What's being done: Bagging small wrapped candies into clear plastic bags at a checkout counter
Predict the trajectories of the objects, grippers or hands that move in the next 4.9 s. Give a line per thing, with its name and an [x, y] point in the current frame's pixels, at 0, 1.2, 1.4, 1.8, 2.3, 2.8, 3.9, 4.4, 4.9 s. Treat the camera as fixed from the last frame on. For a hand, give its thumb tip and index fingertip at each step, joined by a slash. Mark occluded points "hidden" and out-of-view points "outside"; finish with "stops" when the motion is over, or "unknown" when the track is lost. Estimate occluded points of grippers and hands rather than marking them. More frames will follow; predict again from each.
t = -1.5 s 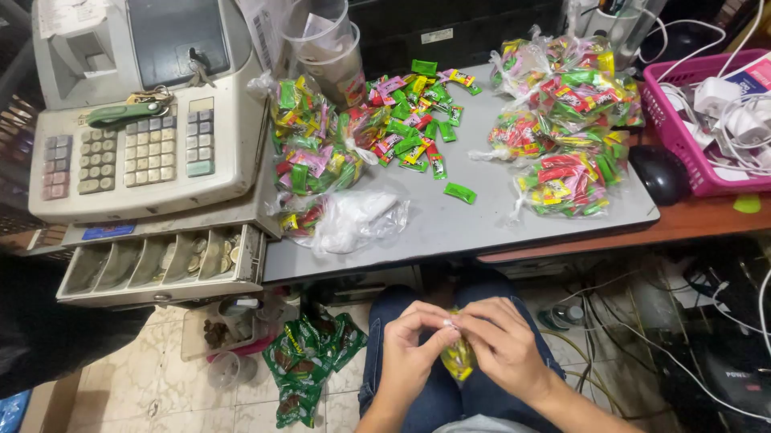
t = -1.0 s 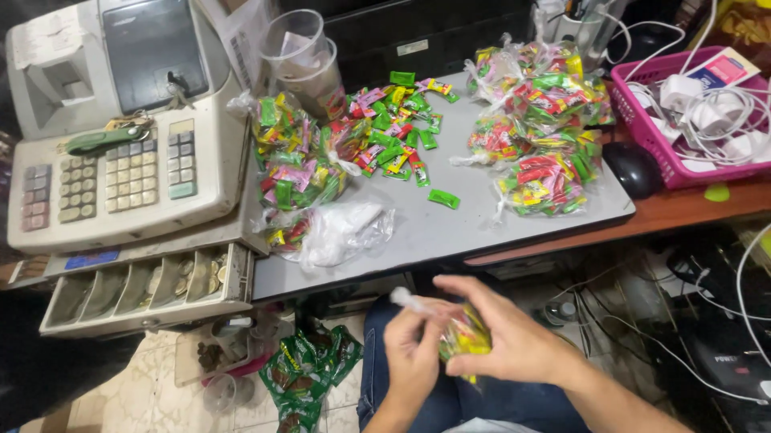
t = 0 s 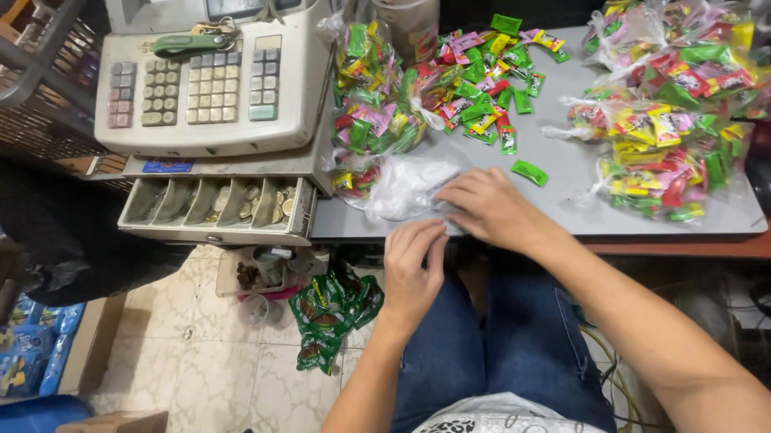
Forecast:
clear plastic bag for mixed candies: hidden [523, 272] [534, 301] [534, 304] [563, 273] [595, 272] [513, 324] [515, 308] [503, 277]
left hand: [445, 234]/[446, 228] [469, 231]/[471, 221] [536, 322]/[524, 235] [522, 293]/[507, 261] [529, 318]/[532, 310] [501, 299]/[496, 269] [518, 289]/[484, 266] [524, 292]/[489, 271] [516, 298]/[487, 269]
right hand: [449, 215]/[441, 199] [587, 304]/[610, 302] [549, 297]/[566, 274] [552, 287]/[568, 257] [628, 240]/[666, 243] [699, 222]/[736, 233] [529, 279]/[543, 283] [519, 305]/[539, 309] [535, 295]/[517, 266]

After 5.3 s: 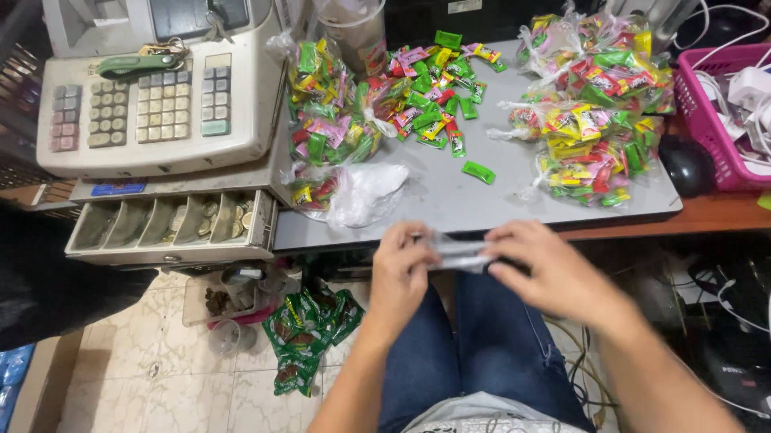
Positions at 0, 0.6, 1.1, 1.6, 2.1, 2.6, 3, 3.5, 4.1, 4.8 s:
clear plastic bag for mixed candies: [458, 253] [442, 154] [445, 150] [430, 118] [437, 124] [409, 99] [418, 104] [408, 100] [421, 107] [418, 103]
green wrapped candy: [478, 172] [478, 172] [478, 172] [474, 166] [423, 81] hidden hidden hidden hidden hidden
left hand: [415, 257]/[437, 257] [439, 125]/[450, 115] [440, 116]/[438, 82] [415, 95]/[412, 74] [429, 107]/[424, 64] [401, 93]/[390, 55] [413, 101]/[405, 58] [397, 93]/[384, 56] [417, 103]/[413, 61] [412, 101]/[407, 60]
right hand: [493, 267]/[480, 252] [449, 85]/[440, 76] [440, 105]/[433, 106] [486, 178]/[479, 167] [448, 75]/[436, 66] [482, 140]/[477, 141] [442, 59]/[440, 49] [458, 138]/[456, 124] [457, 64]/[453, 64] [468, 114]/[466, 115]

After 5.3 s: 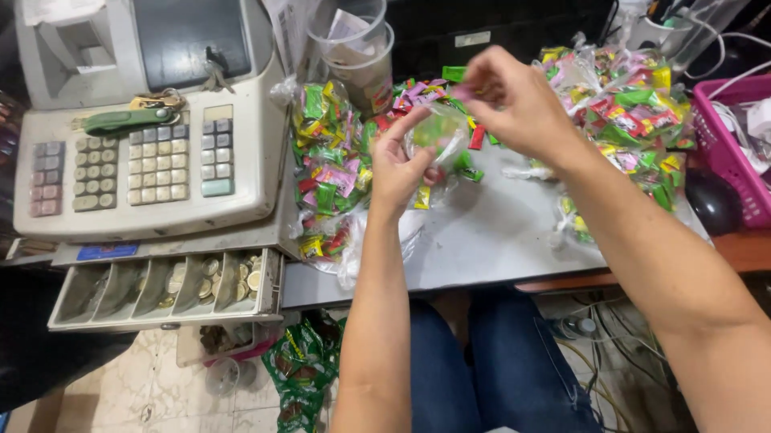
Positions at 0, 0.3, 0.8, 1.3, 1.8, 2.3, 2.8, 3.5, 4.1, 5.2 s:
green wrapped candy: hidden hidden [508, 103] [442, 88] hidden hidden hidden hidden hidden hidden
left hand: [434, 147]/[423, 99] [434, 148]/[422, 97] [438, 150]/[432, 108] [441, 151]/[435, 118] [436, 151]/[429, 109] stops
right hand: [464, 103]/[465, 78] [489, 105]/[499, 91] [509, 116]/[506, 108] [434, 105]/[433, 88] [455, 95]/[446, 73] [496, 81]/[487, 76] [496, 84]/[489, 72] [467, 111]/[470, 97] [467, 85]/[472, 64] [460, 97]/[468, 78]

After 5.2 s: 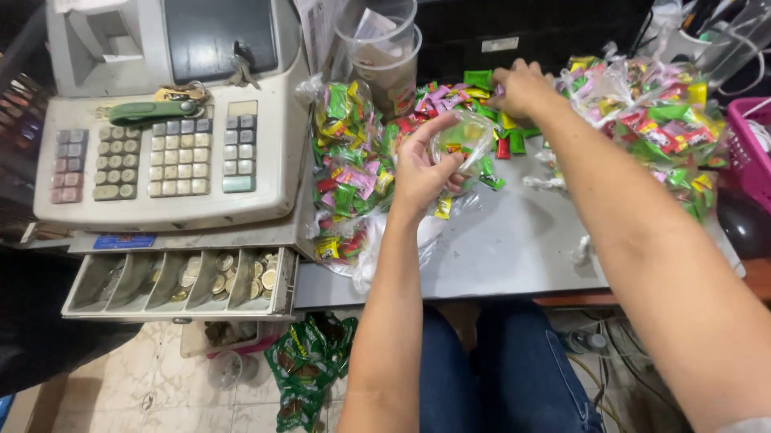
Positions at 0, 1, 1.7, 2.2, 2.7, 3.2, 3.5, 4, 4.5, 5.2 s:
pink wrapped candy: [499, 91] [447, 126] hidden hidden hidden hidden hidden hidden hidden hidden
red wrapped candy: [502, 148] [502, 148] [502, 148] [502, 148] [501, 89] hidden hidden hidden hidden hidden
left hand: [462, 156]/[454, 116] [461, 155]/[440, 108] [462, 153]/[447, 112] [458, 154]/[444, 112] [461, 154]/[445, 113] [456, 155]/[440, 111] [458, 155]/[442, 112] [459, 155]/[440, 109] [463, 157]/[446, 107] [450, 150]/[436, 109]
right hand: [484, 104]/[493, 86] [462, 116]/[470, 100] [526, 123]/[520, 122] [488, 141]/[491, 126] [515, 84]/[507, 79] [482, 155]/[486, 143] [501, 104]/[510, 89] [483, 98]/[479, 91] [491, 111]/[483, 115] [504, 108]/[496, 106]

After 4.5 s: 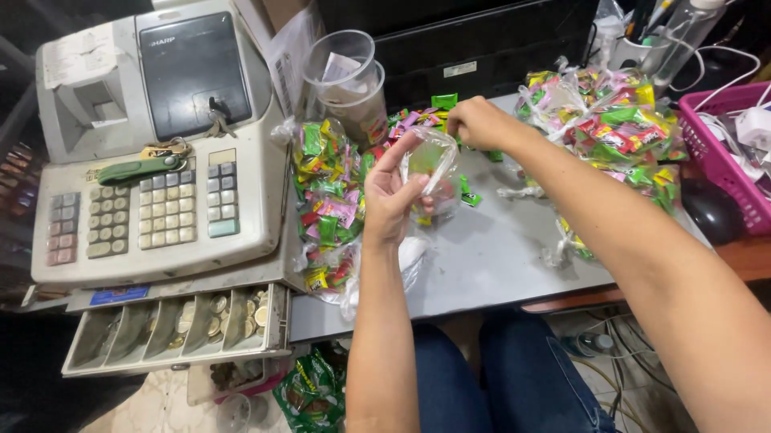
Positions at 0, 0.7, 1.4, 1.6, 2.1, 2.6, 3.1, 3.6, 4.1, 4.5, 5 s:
clear plastic bag for mixed candies: [432, 176] [427, 183] [428, 191] [426, 192] [421, 184] [423, 181] [426, 187] [428, 188] [428, 193] [426, 185] [425, 181]
pinch of yellow and green wrapped candies: hidden [460, 118] [415, 164] [415, 166] hidden hidden hidden hidden hidden hidden hidden
bunch of green, yellow and red wrapped candies: hidden hidden hidden hidden [440, 107] [444, 87] [420, 133] [408, 146] [400, 170] hidden hidden
green wrapped candy: hidden hidden hidden hidden hidden hidden hidden hidden hidden [448, 132] [435, 90]
left hand: [430, 178]/[410, 133] [418, 172]/[402, 136] [424, 173]/[403, 136] [419, 174]/[396, 133] [408, 175]/[391, 141] [413, 171]/[400, 136] [419, 170]/[400, 133] [418, 170]/[397, 130] [416, 167]/[397, 136] [409, 161]/[397, 144] [399, 164]/[392, 139]
right hand: [459, 130]/[453, 134] [470, 126]/[462, 126] [414, 154]/[413, 153] [416, 148]/[413, 149] [438, 128]/[445, 113] [455, 98]/[456, 76] [430, 141]/[423, 134] [414, 141]/[406, 137] [420, 158]/[413, 160] [451, 149]/[451, 137] [451, 102]/[453, 97]

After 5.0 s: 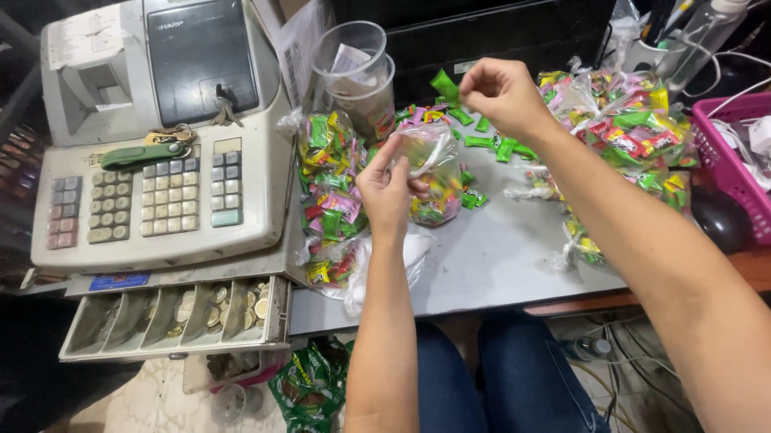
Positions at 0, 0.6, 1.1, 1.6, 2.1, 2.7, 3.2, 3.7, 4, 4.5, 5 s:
clear plastic bag for mixed candies: [431, 178] [455, 194] [479, 336] [463, 401] [411, 386] outside [510, 420] [510, 423] outside [539, 423] [603, 83]
left hand: [406, 159]/[400, 134] [425, 168]/[430, 153] [475, 312]/[525, 294] outside/[512, 429] [454, 399]/[456, 392] [512, 429]/[534, 415] [493, 411]/[500, 400] [510, 415]/[513, 413] outside/[510, 400] [534, 414]/[532, 391] [462, 375]/[463, 362]
right hand: [462, 98]/[463, 93] [460, 175]/[458, 161] [502, 399]/[528, 401] [579, 391]/[546, 404] [526, 429]/[517, 431] [512, 413]/[508, 418] [504, 418]/[506, 393] [518, 416]/[518, 417] [530, 414]/[520, 421] outside/[502, 397] [611, 92]/[602, 67]

